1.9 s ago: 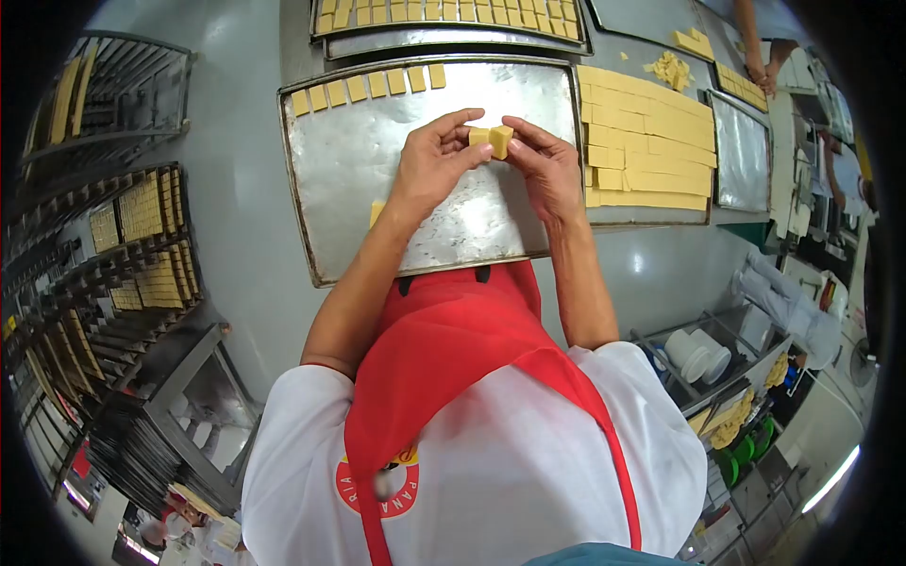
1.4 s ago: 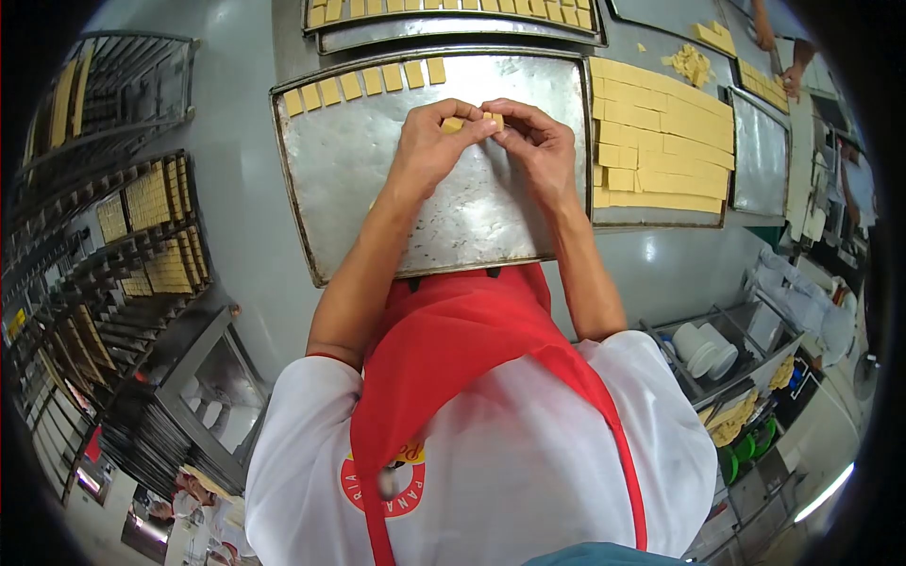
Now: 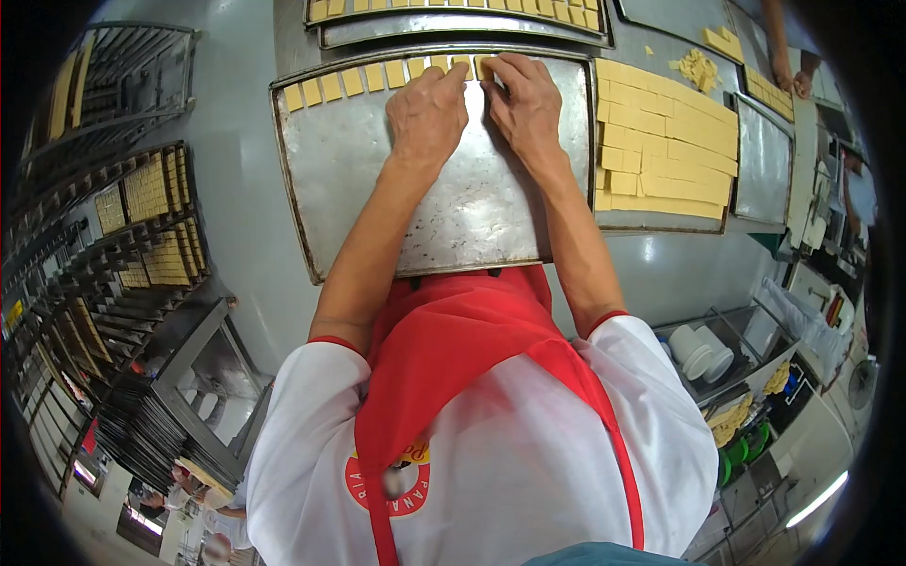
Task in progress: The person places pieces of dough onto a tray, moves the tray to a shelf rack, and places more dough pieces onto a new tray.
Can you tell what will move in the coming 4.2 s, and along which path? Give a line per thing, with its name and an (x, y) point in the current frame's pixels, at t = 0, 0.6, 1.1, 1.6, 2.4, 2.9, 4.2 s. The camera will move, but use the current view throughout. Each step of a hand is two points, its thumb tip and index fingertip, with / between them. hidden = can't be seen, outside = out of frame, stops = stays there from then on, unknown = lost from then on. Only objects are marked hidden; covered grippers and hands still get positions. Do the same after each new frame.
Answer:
small yellow dough piece: (484, 67) (510, 100) (533, 68) stops
small stack of dough pieces: (376, 214) (376, 214) (376, 214) (376, 214) (390, 191) (506, 147) (547, 79)
left hand: (462, 88)/(465, 66) (527, 110)/(509, 71) (510, 80)/(510, 69) (508, 84)/(510, 73) (367, 172)/(358, 161) (512, 148)/(512, 129) (551, 95)/(554, 87)
right hand: (490, 81)/(489, 63) (521, 96)/(514, 94) (534, 80)/(539, 68) (535, 80)/(534, 67) (391, 212)/(394, 183) (524, 155)/(522, 128) (573, 98)/(574, 81)

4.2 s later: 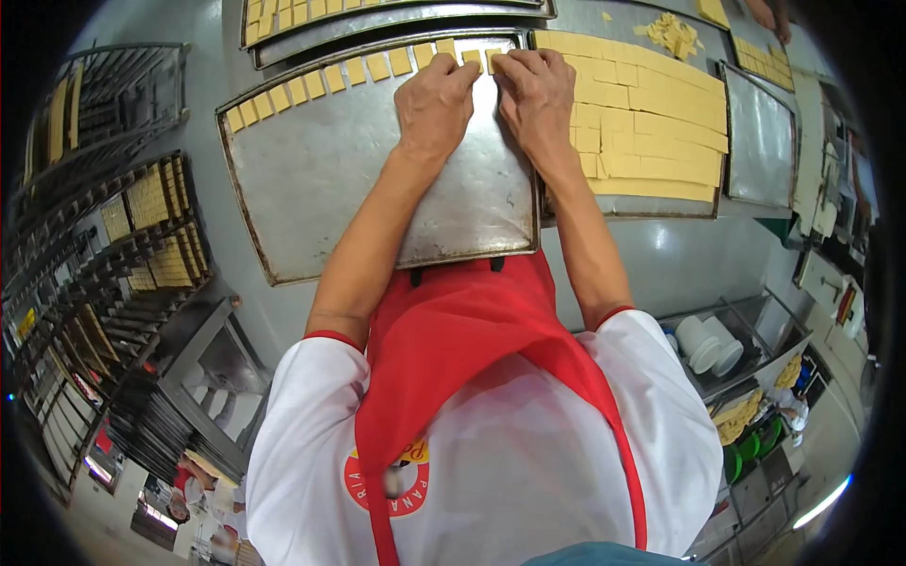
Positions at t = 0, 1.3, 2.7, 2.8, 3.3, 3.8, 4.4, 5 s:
small stack of dough pieces: (471, 61) (264, 168) (255, 136) stops
stack of yellow dough pieces: hidden hidden hidden hidden (711, 174) (720, 174) (362, 178) (283, 190)
rectangular block of dough pieces: hidden hidden hidden hidden hidden (706, 180) (342, 226) (342, 226)
left hand: (474, 77)/(478, 67) (262, 187)/(257, 177) (337, 169)/(329, 152) (364, 165)/(356, 147) (397, 151)/(390, 137) (364, 161)/(358, 147) (328, 196)/(319, 158) (291, 192)/(295, 176)
right hand: (501, 77)/(497, 58) (267, 165)/(268, 162) (674, 139)/(698, 141) (691, 144)/(712, 152) (699, 153)/(705, 153) (710, 169)/(715, 163) (365, 182)/(366, 150) (293, 194)/(286, 166)

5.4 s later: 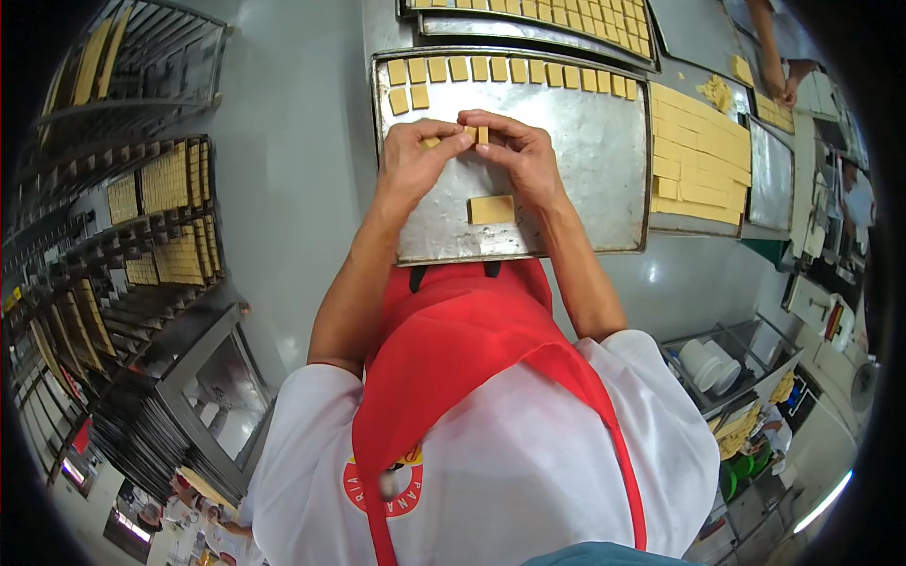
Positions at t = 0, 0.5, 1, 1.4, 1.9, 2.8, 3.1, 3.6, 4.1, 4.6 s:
stack of yellow dough pieces: (460, 137) (447, 102) (441, 98) (440, 96) (486, 124) (484, 103) (482, 97) (503, 123) (530, 116) (522, 103)
left hand: (465, 141)/(462, 135) (447, 124)/(440, 106) (437, 114)/(439, 109) (445, 112)/(442, 103) (485, 122)/(485, 107) (487, 122)/(483, 112) (483, 110)/(480, 104) (515, 129)/(515, 92) (535, 137)/(517, 115) (523, 119)/(520, 114)
right hand: (476, 150)/(467, 121) (492, 135)/(485, 107) (465, 115)/(465, 98) (465, 112)/(463, 97) (498, 125)/(494, 106) (517, 123)/(516, 104) (509, 111)/(507, 91) (521, 115)/(517, 113) (544, 118)/(539, 111) (542, 118)/(545, 108)

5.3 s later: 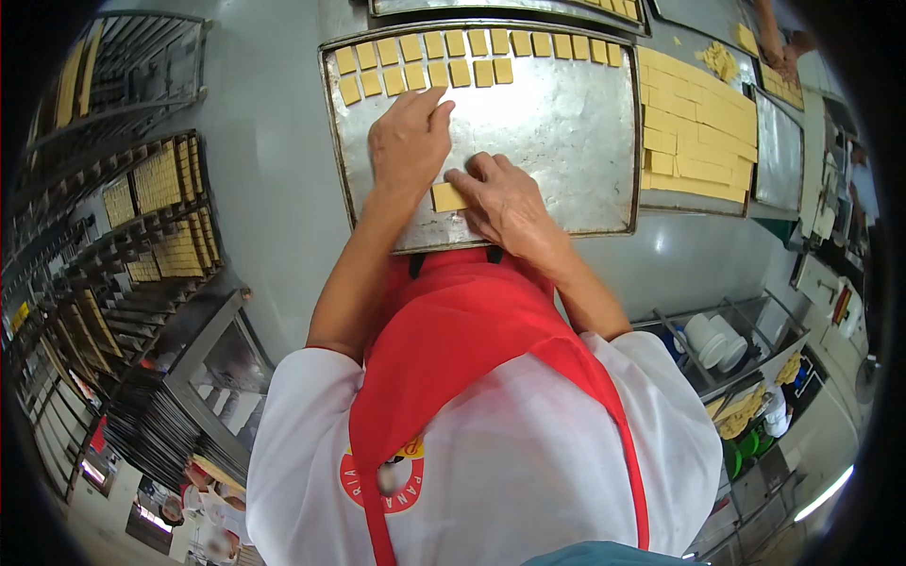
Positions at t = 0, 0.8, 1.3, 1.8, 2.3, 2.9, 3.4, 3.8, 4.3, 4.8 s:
rectangular block of dough pieces: (452, 195) (511, 133) (521, 118) (530, 69) (526, 71) (547, 95) (561, 94) (564, 76) (565, 72) (588, 97)
left hand: (449, 106)/(442, 92) (519, 139)/(514, 120) (541, 123)/(532, 118) (536, 84)/(532, 76) (528, 87)/(525, 84) (555, 91)/(550, 74) (581, 90)/(574, 85) (582, 78)/(574, 70) (568, 87)/(566, 79) (596, 110)/(604, 77)
right hand: (468, 212)/(453, 174) (523, 144)/(519, 120) (538, 128)/(539, 100) (560, 91)/(567, 67) (551, 89)/(553, 71) (566, 103)/(566, 85) (577, 102)/(579, 80) (594, 93)/(601, 70) (586, 89)/(590, 71) (602, 96)/(593, 94)

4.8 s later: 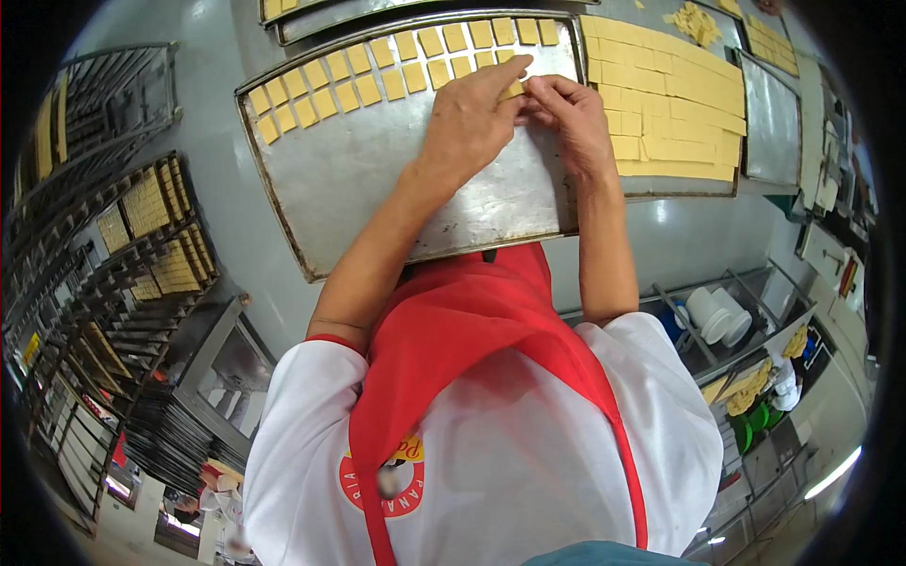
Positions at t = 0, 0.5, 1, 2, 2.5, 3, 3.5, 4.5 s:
rectangular block of dough pieces: (512, 89) (532, 80) (528, 63) stops
stack of yellow dough pieces: hidden hidden hidden (716, 151) (723, 155) (493, 178) (413, 186) (437, 157)
rectangular block of dough pieces: hidden hidden hidden hidden (710, 160) (435, 201) stops
left hand: (522, 104)/(525, 64) (537, 101)/(516, 83) (530, 85)/(528, 76) (520, 106)/(511, 87) (480, 135)/(470, 117) (395, 174)/(386, 155) (422, 196)/(426, 170) (448, 164)/(444, 150)
right hand: (529, 85)/(521, 84) (551, 83)/(543, 76) (554, 80)/(552, 65) (701, 130)/(711, 136) (721, 147)/(727, 146) (491, 178)/(505, 166) (441, 188)/(442, 157) (574, 80)/(590, 55)

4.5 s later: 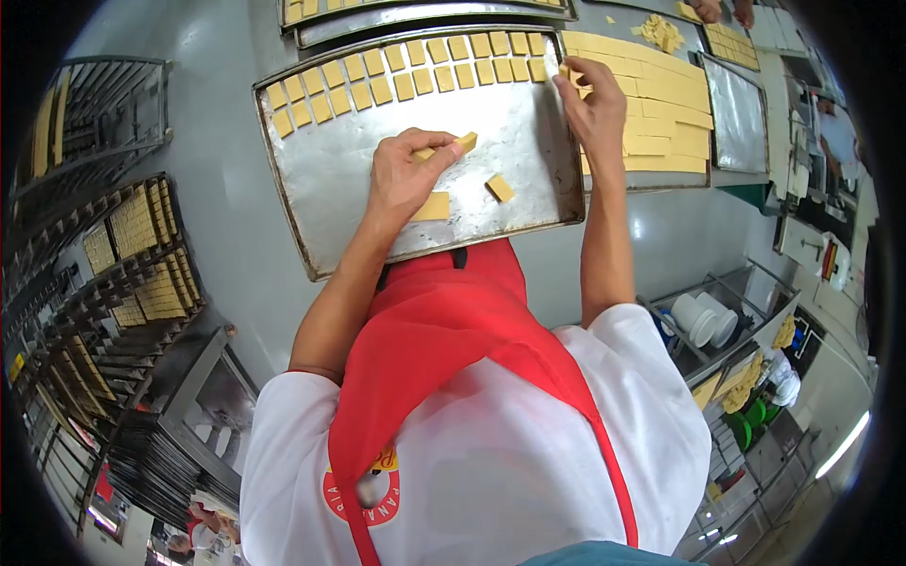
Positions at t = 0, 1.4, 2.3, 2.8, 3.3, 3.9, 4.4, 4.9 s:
stack of yellow dough pieces: (446, 147) (282, 157) (307, 174) (302, 155) (299, 149) (327, 166) (348, 143) (339, 135)
left hand: (457, 152)/(451, 142) (291, 170)/(285, 161) (320, 167)/(321, 158) (310, 170)/(307, 162) (301, 168)/(303, 157) (340, 171)/(329, 136) (353, 159)/(341, 151) (346, 152)/(341, 141)
right hand: (562, 79)/(574, 58) (341, 171)/(332, 154) (327, 175)/(321, 152) (349, 165)/(332, 143) (329, 155)/(320, 139) (339, 156)/(342, 164) (362, 145)/(365, 144) (366, 140)/(363, 134)

